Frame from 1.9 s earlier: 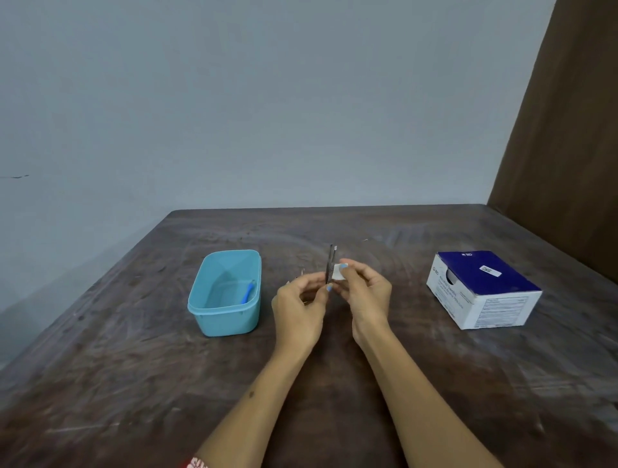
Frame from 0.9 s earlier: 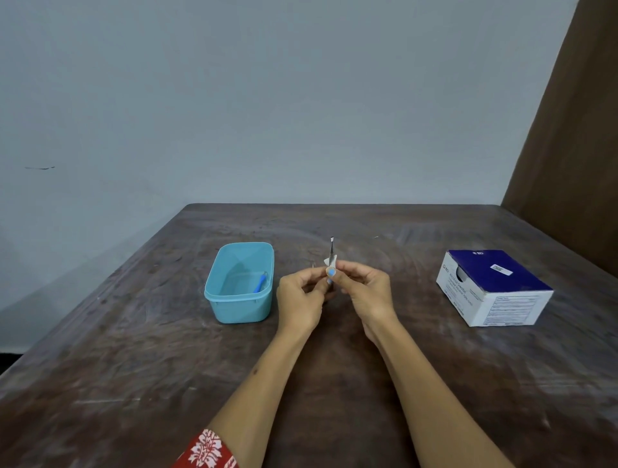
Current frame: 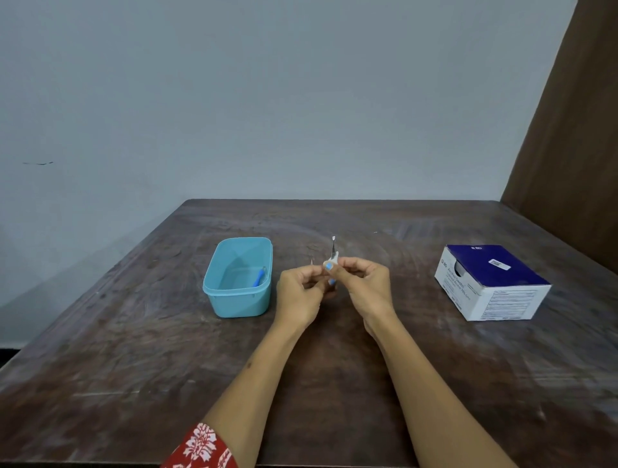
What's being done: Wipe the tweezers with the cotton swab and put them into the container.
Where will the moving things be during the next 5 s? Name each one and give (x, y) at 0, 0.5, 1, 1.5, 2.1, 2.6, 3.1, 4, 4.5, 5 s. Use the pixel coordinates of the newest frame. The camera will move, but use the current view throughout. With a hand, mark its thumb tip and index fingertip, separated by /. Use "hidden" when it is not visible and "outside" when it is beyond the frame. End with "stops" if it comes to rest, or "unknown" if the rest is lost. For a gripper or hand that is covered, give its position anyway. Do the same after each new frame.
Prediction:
metal tweezers: (333, 255) (341, 272) (344, 270) (342, 263) (339, 256) (342, 260) (339, 262) (337, 253) (333, 243) (335, 250)
white cotton swab pad: (332, 260) (342, 252) (345, 250) (339, 254) (336, 260) (341, 254) (337, 252) (334, 256) stops
left hand: (328, 281)/(333, 268) (335, 288)/(338, 279) (340, 289)/(342, 278) (335, 286)/(338, 274) (333, 283)/(337, 271) (337, 286)/(340, 275) (337, 286)/(338, 275) (333, 284)/(337, 268) (326, 277)/(334, 267) (321, 257)/(315, 240)
right hand: (326, 263)/(330, 262) (336, 254)/(339, 257) (337, 252)/(342, 257) (331, 255)/(336, 258) (325, 260)/(330, 264) (330, 254)/(341, 255) (340, 253)/(339, 250) (336, 256)/(334, 253) (329, 257)/(327, 258) (335, 258)/(334, 254)

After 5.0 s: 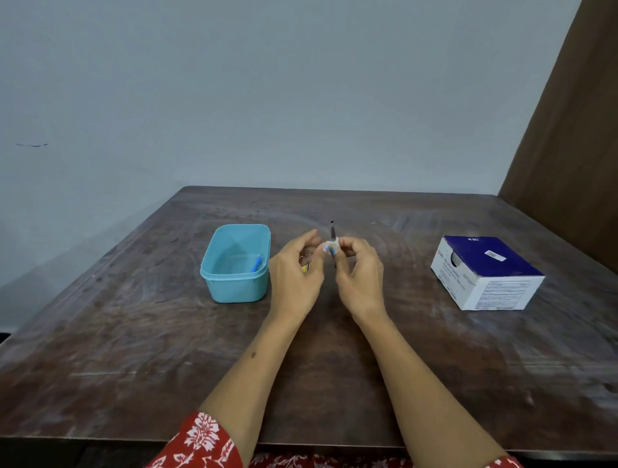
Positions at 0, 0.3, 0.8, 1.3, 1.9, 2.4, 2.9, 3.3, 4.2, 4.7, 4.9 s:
metal tweezers: (333, 238) (323, 246) (322, 245) (322, 244) (324, 246) (325, 248) (324, 248) (323, 245) (322, 243) (323, 240) (300, 220)
white cotton swab pad: (331, 246) (326, 253) (324, 258) hidden hidden (325, 263) (324, 265) (323, 263) (323, 262) (328, 264) (337, 260)
left hand: (319, 245)/(314, 228) (315, 241)/(317, 233) (315, 239)/(318, 233) (316, 238)/(321, 232) (317, 241)/(323, 235) (317, 243)/(323, 236) (317, 242)/(324, 235) (316, 240)/(323, 233) (318, 243)/(318, 230) (318, 239)/(318, 224) (301, 220)/(296, 208)
right hand: (333, 247)/(332, 243) (327, 252)/(324, 250) (328, 259)/(326, 257) (330, 259)/(326, 251) (326, 258)/(326, 256) (328, 263)/(326, 261) (328, 266)/(325, 267) (324, 262)/(323, 265) (324, 263)/(320, 263) (333, 263)/(330, 268) (341, 256)/(339, 256)

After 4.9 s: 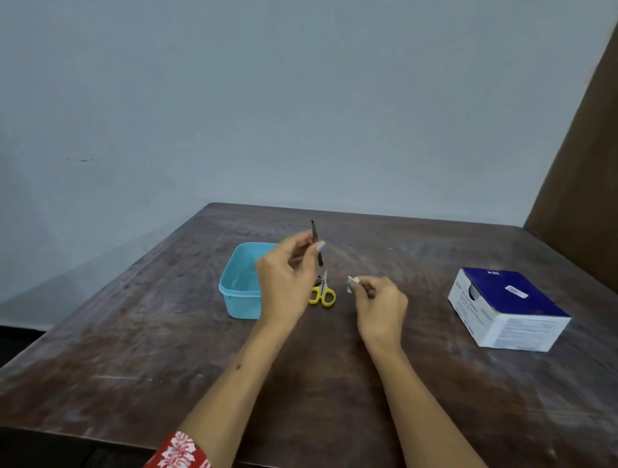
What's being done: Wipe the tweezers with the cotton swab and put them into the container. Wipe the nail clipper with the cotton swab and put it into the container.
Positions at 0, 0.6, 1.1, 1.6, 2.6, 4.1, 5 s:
metal tweezers: (317, 243) hidden hidden (265, 282) stops
white cotton swab pad: (351, 284) (351, 282) (358, 280) (360, 279) (353, 276) (342, 276) (346, 272)
metal nail clipper: (319, 282) (319, 282) (319, 282) (325, 279) (340, 273) (340, 274) (346, 273)
left hand: (317, 244)/(313, 231) (263, 270)/(254, 263) (291, 258)/(302, 260) (322, 284)/(325, 273) (337, 277)/(341, 267) (337, 284)/(340, 268) (343, 286)/(347, 265)
right hand: (355, 280)/(353, 280) (353, 277)/(353, 278) (361, 274)/(362, 276) (364, 274)/(364, 273) (362, 274)/(358, 272) (343, 277)/(348, 272) (346, 269)/(344, 271)

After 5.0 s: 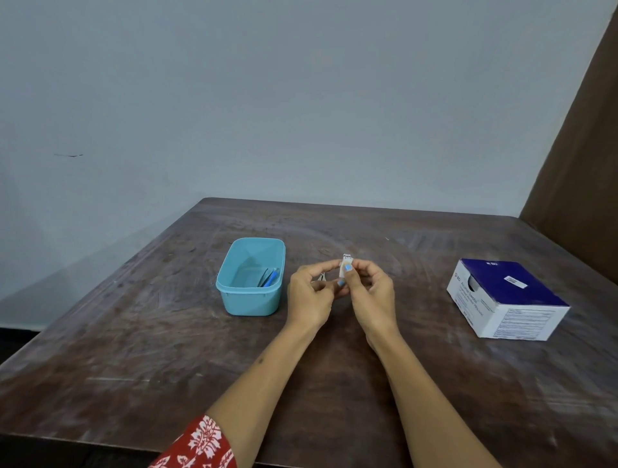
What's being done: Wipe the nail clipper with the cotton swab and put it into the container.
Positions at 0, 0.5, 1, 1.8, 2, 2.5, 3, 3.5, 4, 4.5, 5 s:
left hand: (342, 280)/(346, 258) (339, 282)/(346, 274) (341, 283)/(346, 274) (345, 285)/(349, 275) (341, 283)/(347, 274) (342, 274)/(337, 262) (337, 264)/(334, 254) (335, 260)/(332, 251) stops
right hand: (345, 263)/(343, 265) (347, 264)/(344, 264) (345, 265)/(344, 262) (350, 261)/(348, 260) (342, 266)/(341, 266) (352, 265)/(349, 262) (344, 273)/(337, 267) (342, 275)/(339, 268) (339, 273)/(338, 268) stops

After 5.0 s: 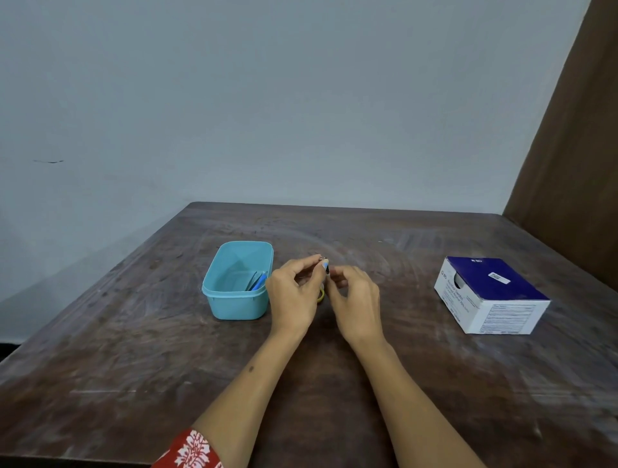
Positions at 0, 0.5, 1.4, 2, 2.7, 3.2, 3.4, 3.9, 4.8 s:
left hand: (322, 262)/(317, 253) (327, 266)/(323, 259) (327, 276)/(330, 265) (330, 283)/(335, 273) (335, 284)/(336, 272) (334, 285)/(337, 275) stops
right hand: (325, 278)/(324, 272) (333, 280)/(325, 273) (334, 269)/(334, 257) (333, 268)/(334, 258) (340, 264)/(341, 258) (338, 265)/(341, 260) (333, 269)/(337, 260) (334, 270)/(339, 261) (328, 274)/(338, 262)

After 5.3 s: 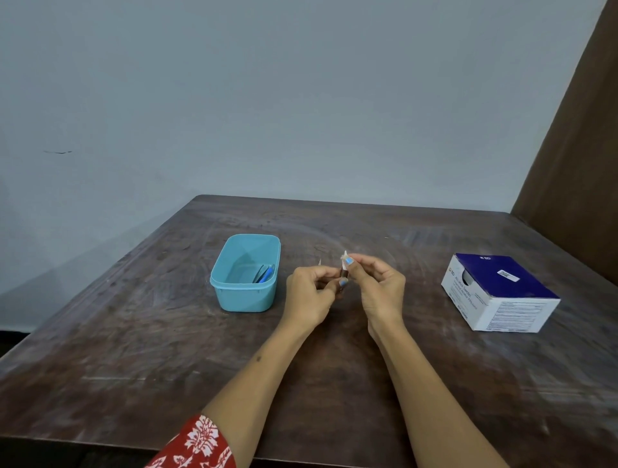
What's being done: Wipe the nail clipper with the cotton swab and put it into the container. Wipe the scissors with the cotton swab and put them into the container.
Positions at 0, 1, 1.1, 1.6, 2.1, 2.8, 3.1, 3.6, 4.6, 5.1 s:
white cotton swab pad: (345, 259) (346, 255) (341, 258) (347, 260) (350, 259) (361, 256) (367, 262) (357, 265) (357, 265) (351, 267)
metal nail clipper: (344, 271) (341, 267) (340, 270) (344, 273) (346, 273) (349, 272) (342, 265) (309, 268) (246, 276) (246, 276)
left hand: (341, 280)/(344, 269) (339, 277)/(341, 267) (337, 279)/(341, 267) (341, 281)/(344, 270) (342, 283)/(346, 271) (345, 282)/(349, 273) (342, 274)/(338, 261) (247, 261)/(240, 259) (322, 273)/(314, 268) (340, 285)/(320, 272)
right hand: (346, 261)/(349, 255) (348, 260)/(346, 254) (342, 263)/(344, 255) (345, 262)/(350, 260) (348, 262)/(353, 261) (359, 256)/(362, 258) (370, 262)/(381, 244) (360, 259)/(359, 255) (357, 268)/(361, 253) (351, 267)/(350, 262)

